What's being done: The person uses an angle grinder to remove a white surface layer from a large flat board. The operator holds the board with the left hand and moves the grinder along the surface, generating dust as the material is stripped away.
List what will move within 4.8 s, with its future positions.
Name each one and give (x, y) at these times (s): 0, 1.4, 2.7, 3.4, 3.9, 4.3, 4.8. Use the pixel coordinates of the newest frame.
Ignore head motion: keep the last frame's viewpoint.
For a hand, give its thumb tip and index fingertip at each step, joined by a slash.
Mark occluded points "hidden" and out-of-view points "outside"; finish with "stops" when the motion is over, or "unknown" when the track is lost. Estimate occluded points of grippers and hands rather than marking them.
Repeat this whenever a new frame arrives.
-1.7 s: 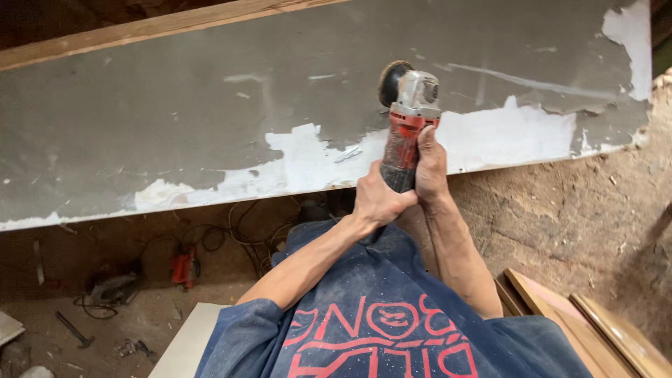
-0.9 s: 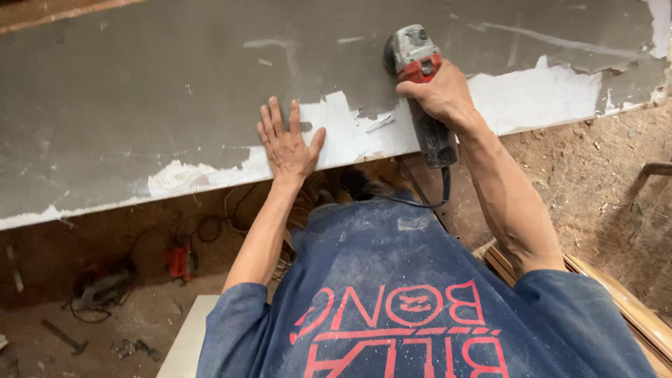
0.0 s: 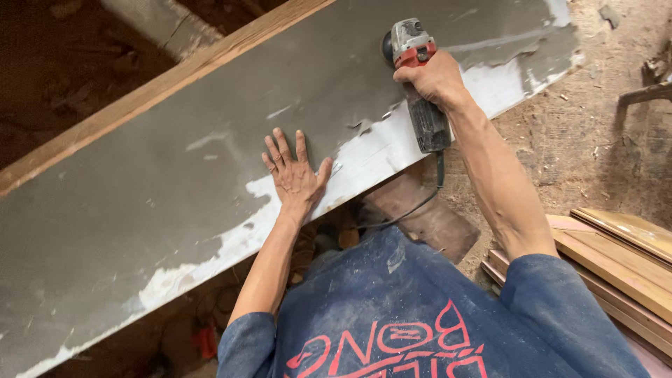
red and black angle grinder: (420, 84) (510, 98) (541, 100) (555, 97) (545, 106) (557, 111) (510, 140)
left hand: (330, 161)/(298, 132) (373, 138)/(351, 103) (369, 141)/(349, 104) (382, 143)/(358, 105) (379, 145)/(357, 109) (379, 140)/(358, 105) (375, 138)/(356, 106)
right hand: (398, 76)/(412, 74) (496, 89)/(512, 87) (526, 85)/(534, 84) (547, 79)/(549, 81) (535, 92)/(541, 93) (546, 95)/(553, 98) (497, 134)/(510, 127)

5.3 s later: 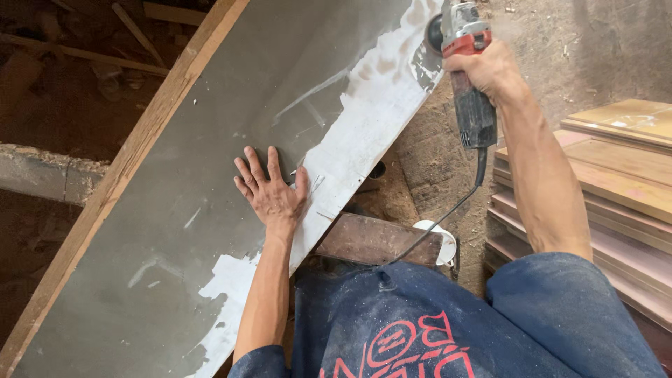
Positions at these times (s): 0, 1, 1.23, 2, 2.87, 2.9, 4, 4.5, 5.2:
red and black angle grinder: (467, 71) (462, 99) (480, 78) (451, 118) (415, 43) (412, 39) outside outside outside
right hand: (446, 69)/(456, 59) (445, 98)/(457, 86) (461, 72)/(471, 66) (429, 119)/(433, 106) (394, 34)/(405, 32) (390, 30)/(402, 28) outside outside outside

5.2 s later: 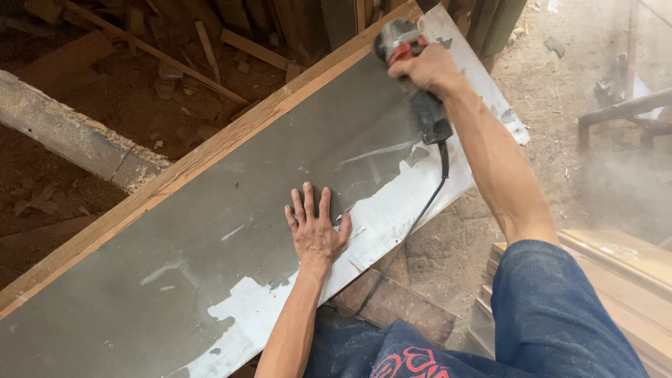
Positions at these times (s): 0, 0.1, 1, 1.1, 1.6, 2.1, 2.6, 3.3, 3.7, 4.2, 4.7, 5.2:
red and black angle grinder: (415, 80) (432, 71) (429, 159) (449, 158) (472, 162) (449, 174) (447, 186) (462, 164) (455, 164) (437, 138) (456, 144) (451, 128)
left hand: (346, 216)/(325, 190) (346, 217)/(326, 191) (345, 218)/(323, 190) (345, 218)/(323, 191) (343, 217)/(322, 190) (342, 216)/(322, 190) (343, 216)/(321, 189) (343, 216)/(322, 188) (341, 216)/(320, 188) (343, 211)/(320, 179) stops
right hand: (384, 68)/(409, 47) (399, 60)/(424, 44) (412, 156)/(425, 144) (429, 156)/(440, 148) (454, 154)/(468, 147) (432, 175)/(448, 150) (430, 187)/(448, 167) (440, 157)/(449, 146) (441, 156)/(452, 147) (421, 126)/(430, 122) (438, 135)/(450, 133) (437, 115)/(444, 110)

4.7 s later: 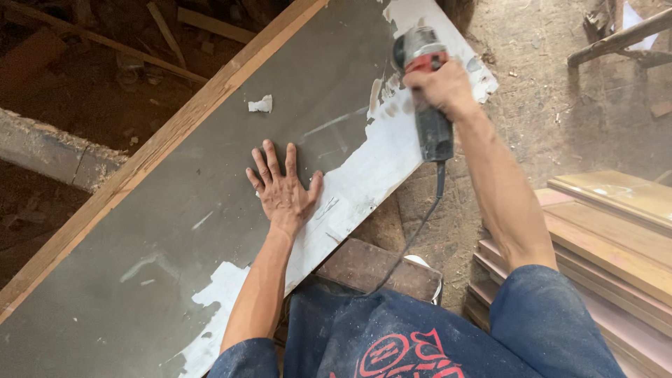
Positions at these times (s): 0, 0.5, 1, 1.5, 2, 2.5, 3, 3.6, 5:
red and black angle grinder: (428, 92) (422, 75) (415, 69) (373, 54) (406, 7) (397, 8) (426, 68) (423, 26) (393, 41)
left hand: (319, 174)/(289, 145) (321, 175)/(292, 144) (322, 176)/(293, 146) (315, 165)/(283, 133) (307, 152)/(275, 124) (306, 153)/(273, 124) (305, 153)/(272, 124) (303, 155)/(271, 127) (307, 151)/(275, 122)
right hand: (408, 85)/(422, 80) (404, 63)/(412, 56) (396, 56)/(411, 48) (348, 48)/(367, 38) outside outside (405, 64)/(419, 43) (397, 14)/(418, 12) (368, 31)/(380, 25)

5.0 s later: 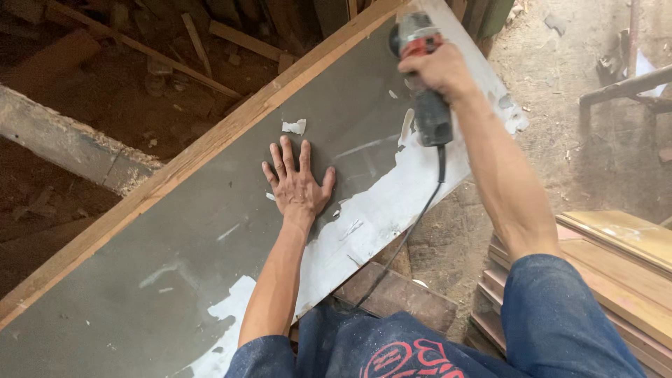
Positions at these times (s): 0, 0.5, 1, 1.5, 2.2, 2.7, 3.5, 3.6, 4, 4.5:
red and black angle grinder: (424, 78) (434, 52) (420, 70) (416, 53) (413, 74) (432, 91) (447, 144) (449, 137) (464, 138) (499, 173)
right hand: (402, 67)/(412, 62) (411, 38)/(420, 37) (399, 53)/(419, 41) (392, 39)/(407, 17) (392, 62)/(399, 60) (410, 83)/(418, 78) (426, 138)/(442, 133) (426, 127)/(443, 125) (446, 126)/(453, 122) (485, 161)/(497, 157)

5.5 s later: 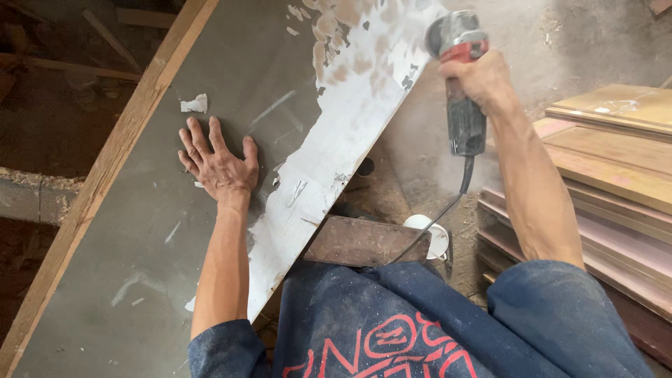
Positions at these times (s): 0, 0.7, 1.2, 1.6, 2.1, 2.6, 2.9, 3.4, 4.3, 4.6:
red and black angle grinder: (463, 82) (373, 53) (366, 52) (355, 24) (345, 26) (320, 17) outside outside (266, 22) (304, 62)
left hand: (248, 142)/(212, 119) (255, 172)/(218, 148) (255, 162)/(212, 140) (255, 156)/(212, 134) (255, 157)/(212, 134) (255, 157)/(212, 135) stops
right hand: (444, 71)/(450, 68) (347, 45)/(359, 40) (342, 36)/(349, 25) (323, 18)/(333, 16) (322, 12)/outside (292, 1)/outside outside outside (230, 24)/(238, 7) (275, 62)/(291, 46)

